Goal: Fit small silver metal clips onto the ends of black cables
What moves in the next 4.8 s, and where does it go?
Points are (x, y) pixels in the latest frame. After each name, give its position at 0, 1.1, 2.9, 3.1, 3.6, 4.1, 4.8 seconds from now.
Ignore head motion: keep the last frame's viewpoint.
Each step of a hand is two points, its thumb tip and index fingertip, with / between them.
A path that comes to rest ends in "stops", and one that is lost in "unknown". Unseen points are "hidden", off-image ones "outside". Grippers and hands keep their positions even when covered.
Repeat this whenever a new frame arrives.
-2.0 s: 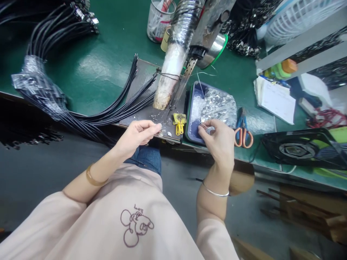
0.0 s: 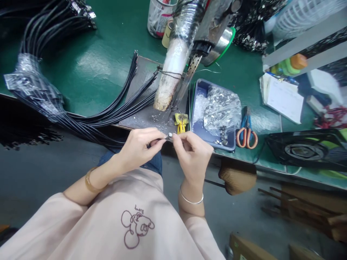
black cable: (157, 141) (152, 127) (134, 163) (134, 163) (134, 163) hidden hidden
black cable: hidden hidden (141, 103) (143, 100) (146, 138) (158, 132) (154, 135)
small silver metal clip: (170, 138) (169, 126) hidden hidden (157, 179) hidden hidden
small silver metal clip: hidden hidden hidden hidden (221, 134) (176, 133) (169, 136)
left hand: (164, 140)/(167, 146) (164, 125)/(165, 131) (138, 113)/(141, 111) (136, 106)/(139, 110) (146, 150)/(145, 146) (168, 138)/(167, 134) (168, 136)/(165, 145)
right hand: (174, 134)/(175, 145) (174, 129)/(172, 130) unknown

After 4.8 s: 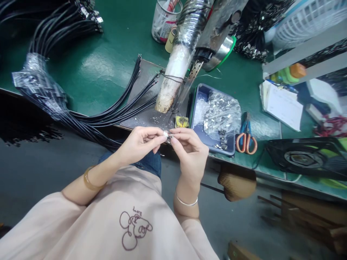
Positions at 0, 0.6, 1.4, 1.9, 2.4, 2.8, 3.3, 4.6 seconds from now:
black cable: (155, 136) (155, 143) (150, 132) (152, 128) (154, 124) (154, 125) stops
small silver metal clip: (169, 137) (169, 143) (167, 134) (168, 129) (169, 124) stops
left hand: (168, 138)/(165, 147) (167, 140)/(160, 156) (163, 137)/(163, 139) (166, 129)/(166, 133) (168, 125)/(167, 127) (166, 127)/(163, 131) stops
right hand: (170, 138)/(168, 138) (171, 142)/(170, 145) (171, 138)/(171, 140) (170, 135)/(170, 138) (171, 129)/(170, 133) (170, 131)/(170, 136) (170, 129)/(170, 132) (171, 127)/(169, 130)

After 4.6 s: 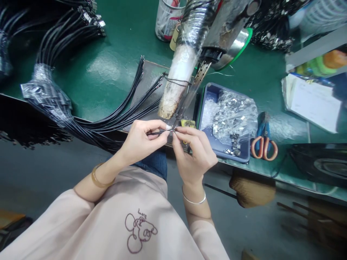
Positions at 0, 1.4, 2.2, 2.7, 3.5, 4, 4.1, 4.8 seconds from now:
black cable: (155, 133) (155, 133) (155, 144) (153, 143) (169, 167) (160, 142) (160, 142) (158, 149)
small silver metal clip: (171, 131) (172, 132) (173, 147) (172, 145) (181, 169) (168, 142) (171, 143) (172, 145)
left hand: (168, 133)/(169, 136) (170, 133)/(169, 136) (172, 148)/(161, 158) (170, 148)/(165, 153) (177, 170)/(177, 174) (170, 148)/(163, 144) (169, 148)/(162, 145) (165, 149)/(162, 150)
right hand: (175, 133)/(172, 137) (175, 137)/(174, 140) (180, 148)/(179, 149) (180, 146)/(178, 148) (205, 129)/(209, 134) (183, 148)/(181, 148) (179, 144)/(176, 146) (177, 142)/(173, 151)

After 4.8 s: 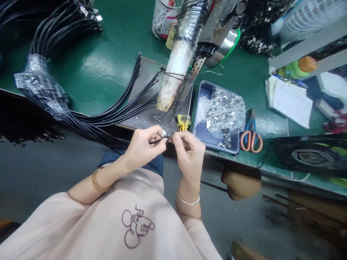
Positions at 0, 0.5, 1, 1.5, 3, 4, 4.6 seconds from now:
black cable: (156, 141) (157, 142) (155, 142) (154, 141) (155, 126) stops
small silver metal clip: (169, 137) (168, 138) (168, 139) (173, 140) (171, 124) stops
left hand: (163, 141)/(160, 142) (164, 141)/(160, 145) (166, 141)/(161, 145) (167, 140)/(166, 145) (170, 126)/(169, 130) (169, 124)/(166, 128) (168, 125)/(165, 130)
right hand: (174, 134)/(170, 143) (172, 135)/(171, 146) (170, 136)/(171, 148) (178, 133)/(175, 136) (173, 128)/(172, 131) stops

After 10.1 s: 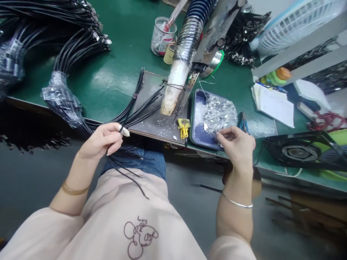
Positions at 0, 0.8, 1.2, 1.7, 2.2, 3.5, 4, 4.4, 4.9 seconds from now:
black cable: (121, 129) (163, 135) (164, 136) (163, 140) (161, 139) (158, 132) (160, 126) stops
small silver metal clip: hidden (182, 134) (182, 134) (178, 138) (174, 137) (173, 132) (174, 127) stops
left hand: (130, 135)/(128, 137) (177, 139)/(171, 140) (176, 138)/(172, 142) (175, 140)/(175, 146) (174, 140)/(169, 150) (173, 131)/(169, 138) (174, 126)/(172, 129) stops

